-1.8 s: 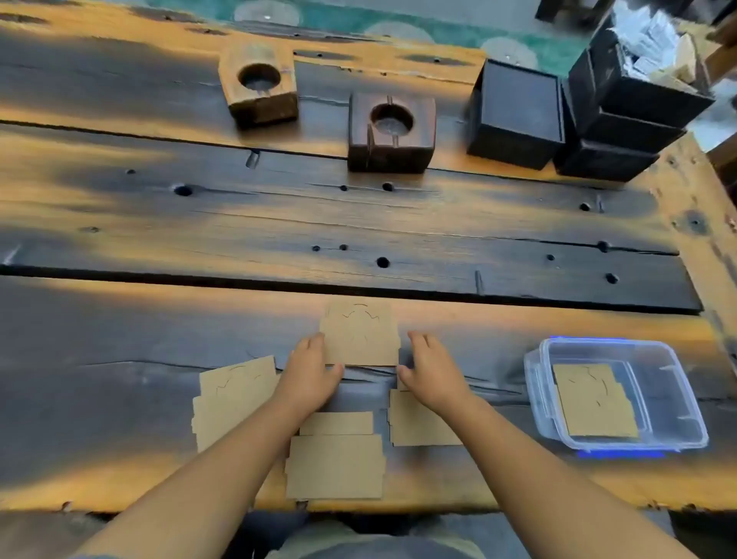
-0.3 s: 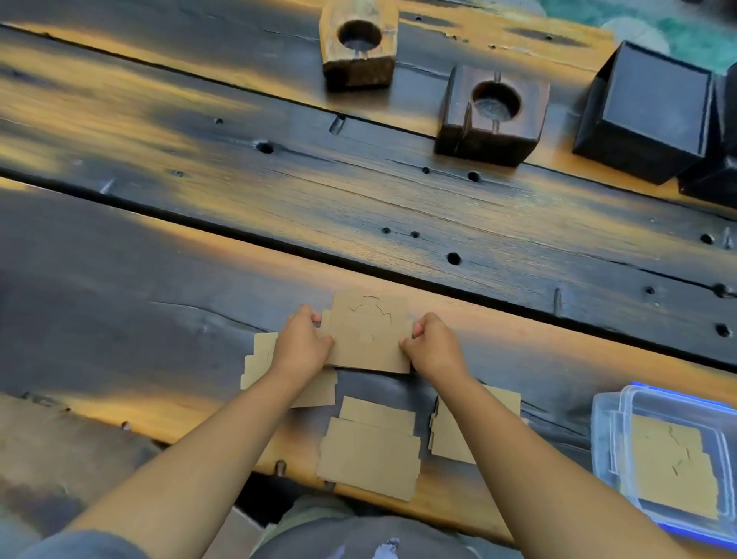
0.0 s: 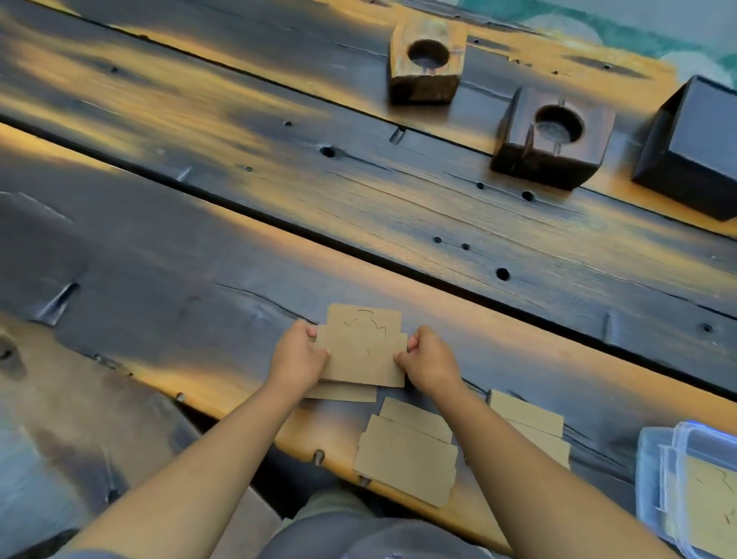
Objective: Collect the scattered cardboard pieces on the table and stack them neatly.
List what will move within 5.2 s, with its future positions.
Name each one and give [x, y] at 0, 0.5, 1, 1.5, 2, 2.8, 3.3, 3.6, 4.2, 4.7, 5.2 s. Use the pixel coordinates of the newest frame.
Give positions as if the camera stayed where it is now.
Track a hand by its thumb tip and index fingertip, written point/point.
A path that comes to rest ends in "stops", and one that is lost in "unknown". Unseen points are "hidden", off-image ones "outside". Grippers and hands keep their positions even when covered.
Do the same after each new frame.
die-cut brown cardboard piece: [362, 345] [334, 357] [334, 361] [335, 361] [348, 354] [410, 432] [412, 449] [411, 450] [414, 446] [478, 437] [527, 439]
left hand: [325, 347]/[318, 339] [299, 359]/[291, 354] [300, 361]/[289, 356] [304, 368]/[294, 363] [316, 363]/[305, 358] [378, 430]/[362, 418] [379, 448]/[366, 436] [378, 448]/[364, 425] [385, 447]/[367, 430] [450, 438]/[429, 422] [501, 442]/[475, 424]
right hand: [401, 353]/[409, 350] [372, 362]/[380, 359] [372, 365]/[383, 362] [376, 368]/[383, 371] [385, 362]/[396, 361] [448, 451]/[462, 455] [446, 468]/[459, 470] [448, 474]/[464, 474] [443, 473]/[462, 470] [511, 461]/[529, 462] [563, 463]/[581, 466]

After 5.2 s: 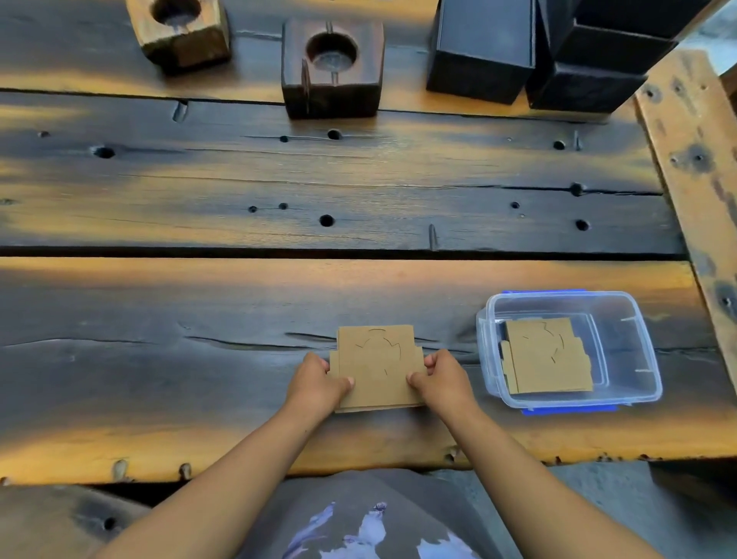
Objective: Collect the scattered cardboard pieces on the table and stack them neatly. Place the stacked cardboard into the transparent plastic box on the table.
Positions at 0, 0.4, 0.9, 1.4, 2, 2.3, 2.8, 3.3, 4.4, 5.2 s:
die-cut brown cardboard piece: [377, 367] [378, 369] [375, 370] [348, 356] [376, 332] [523, 339] [628, 338] [612, 344] [583, 357] [587, 359]
left hand: [353, 379]/[330, 373] [354, 382]/[334, 374] [350, 382]/[337, 375] [324, 365]/[305, 358] [344, 335]/[320, 326] [469, 340]/[442, 336] [559, 340]/[530, 337] [550, 347]/[531, 347] [547, 365]/[524, 363] [551, 372]/[534, 364]
right hand: [412, 374]/[425, 370] [410, 376]/[424, 369] [408, 374]/[416, 374] [384, 360]/[390, 360] [413, 332]/[427, 332] [534, 329]/[545, 330] [620, 331]/[628, 331] [609, 340]/[616, 338] [586, 358]/[589, 351] [583, 357]/[585, 352]

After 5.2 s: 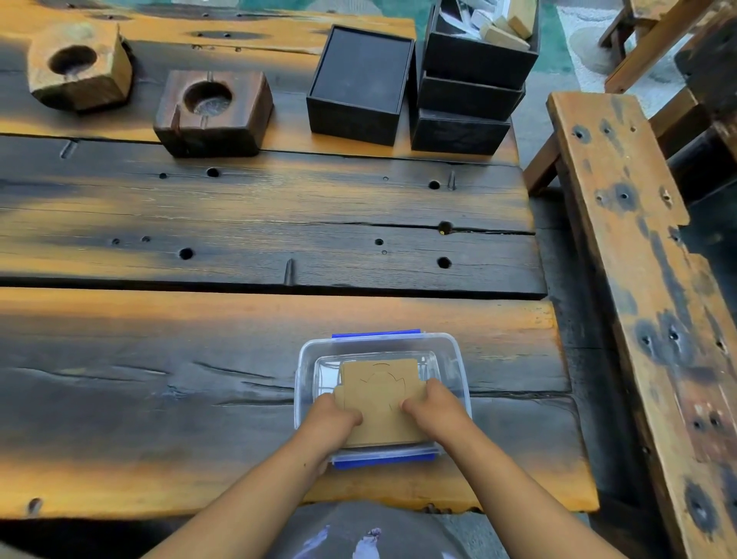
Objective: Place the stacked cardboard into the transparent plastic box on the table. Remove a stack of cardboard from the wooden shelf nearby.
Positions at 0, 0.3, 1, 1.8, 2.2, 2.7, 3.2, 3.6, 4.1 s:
die-cut brown cardboard piece: [381, 402] [380, 403] [381, 412] [389, 429] stops
left hand: [358, 414]/[351, 405] [360, 413]/[350, 404] [371, 403]/[360, 369] outside outside unknown
right hand: [405, 399]/[416, 393] [403, 401]/[413, 393] [427, 396]/[442, 384] outside unknown

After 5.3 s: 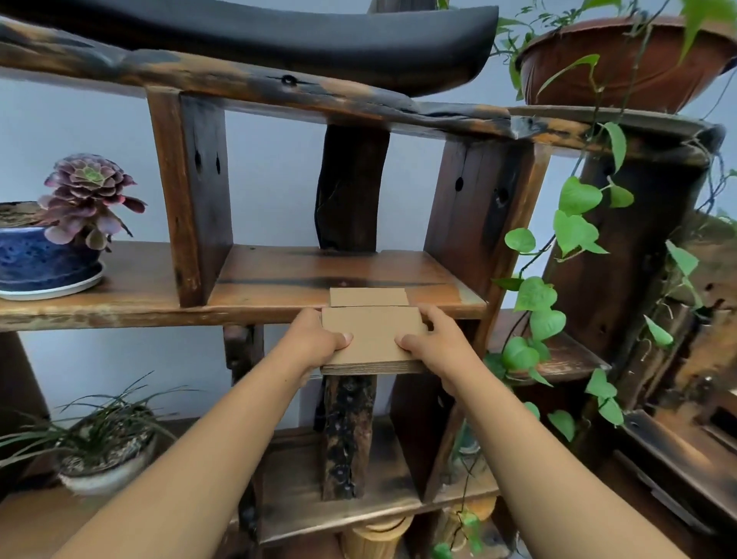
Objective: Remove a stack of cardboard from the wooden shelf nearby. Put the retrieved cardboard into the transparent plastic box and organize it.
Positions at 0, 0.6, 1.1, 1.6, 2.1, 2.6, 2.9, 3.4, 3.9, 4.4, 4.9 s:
thick stack of brown cardboard: [371, 331] outside outside hidden hidden hidden hidden hidden hidden hidden hidden
left hand: [351, 337]/[341, 326] outside outside unknown
right hand: [395, 335]/[410, 307] outside unknown

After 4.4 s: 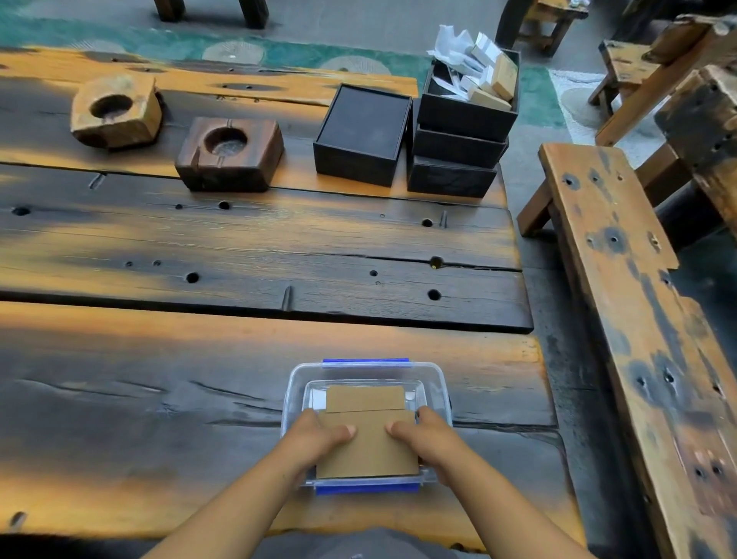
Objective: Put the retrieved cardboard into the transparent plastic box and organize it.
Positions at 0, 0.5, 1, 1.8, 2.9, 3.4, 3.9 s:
right hand: [386, 424]/[401, 424] [377, 432]/[391, 430] [388, 426]/[403, 427] [380, 418]/[392, 414] [380, 403]/[407, 398] [383, 428]/[403, 407] [389, 429]/[395, 426]

